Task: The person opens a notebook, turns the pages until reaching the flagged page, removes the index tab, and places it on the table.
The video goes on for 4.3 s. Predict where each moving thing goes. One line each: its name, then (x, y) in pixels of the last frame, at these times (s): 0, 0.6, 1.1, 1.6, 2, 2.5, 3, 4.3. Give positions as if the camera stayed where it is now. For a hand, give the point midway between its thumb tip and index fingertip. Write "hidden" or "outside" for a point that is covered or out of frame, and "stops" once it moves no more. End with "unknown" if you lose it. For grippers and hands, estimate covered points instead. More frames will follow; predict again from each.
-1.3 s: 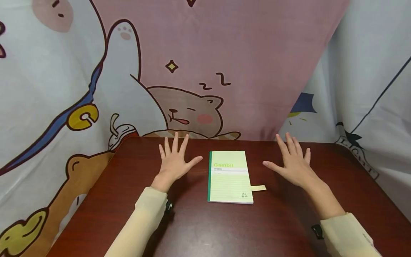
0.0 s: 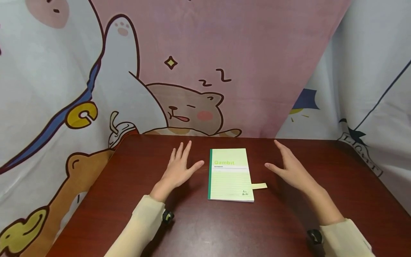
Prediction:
left hand: (201, 152) (207, 160) (211, 167) (213, 173) (214, 175) (215, 175) (218, 176) (219, 175)
right hand: (275, 152) (270, 157) (264, 162) (257, 167) (254, 168) (255, 166) (255, 162) (247, 156)

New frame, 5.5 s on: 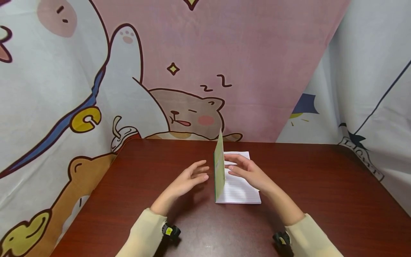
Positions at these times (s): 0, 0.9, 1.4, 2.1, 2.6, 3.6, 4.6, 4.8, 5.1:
light green notebook: (231, 176) (226, 175) (224, 175) (220, 175) (218, 176) stops
left hand: (211, 169) (211, 161) (203, 162) (191, 164) (184, 170) (179, 178) stops
right hand: (230, 163) (218, 173) (224, 171) (237, 166) (247, 160) (254, 162) (253, 167) stops

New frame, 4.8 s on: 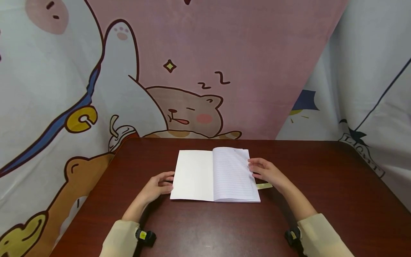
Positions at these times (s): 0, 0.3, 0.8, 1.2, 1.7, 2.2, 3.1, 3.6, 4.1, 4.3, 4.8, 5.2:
right hand: (253, 165) (253, 165) (253, 163) (254, 159) (254, 156) (252, 154) (240, 152) (235, 155) (241, 154) (245, 154) (254, 154) (257, 157)

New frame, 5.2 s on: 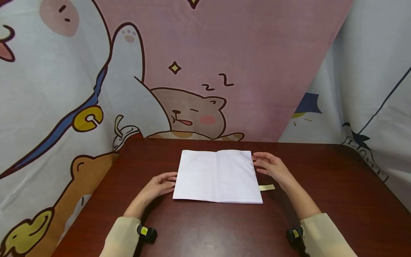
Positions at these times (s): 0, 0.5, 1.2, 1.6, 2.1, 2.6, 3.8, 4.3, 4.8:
right hand: (260, 158) (261, 160) (259, 167) (258, 168) (257, 169) (259, 164) (255, 158) (249, 156) (242, 154)

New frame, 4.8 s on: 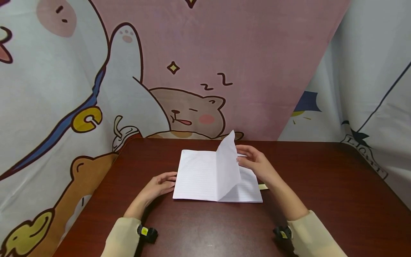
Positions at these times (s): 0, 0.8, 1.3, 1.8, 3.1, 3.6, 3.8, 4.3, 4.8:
right hand: (241, 153) (235, 152) (237, 151) (245, 148) (260, 155) (260, 161) (260, 162) stops

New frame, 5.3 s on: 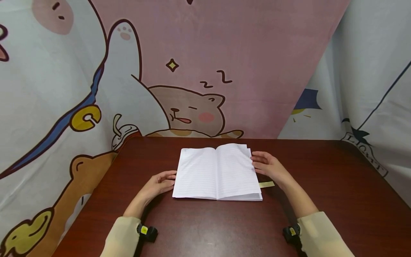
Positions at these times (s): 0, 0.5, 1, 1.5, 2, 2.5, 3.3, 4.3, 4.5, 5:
right hand: (257, 159) (258, 156) (258, 155) (255, 155) (251, 156) (249, 156) (242, 156) (233, 160) (231, 160) (228, 162)

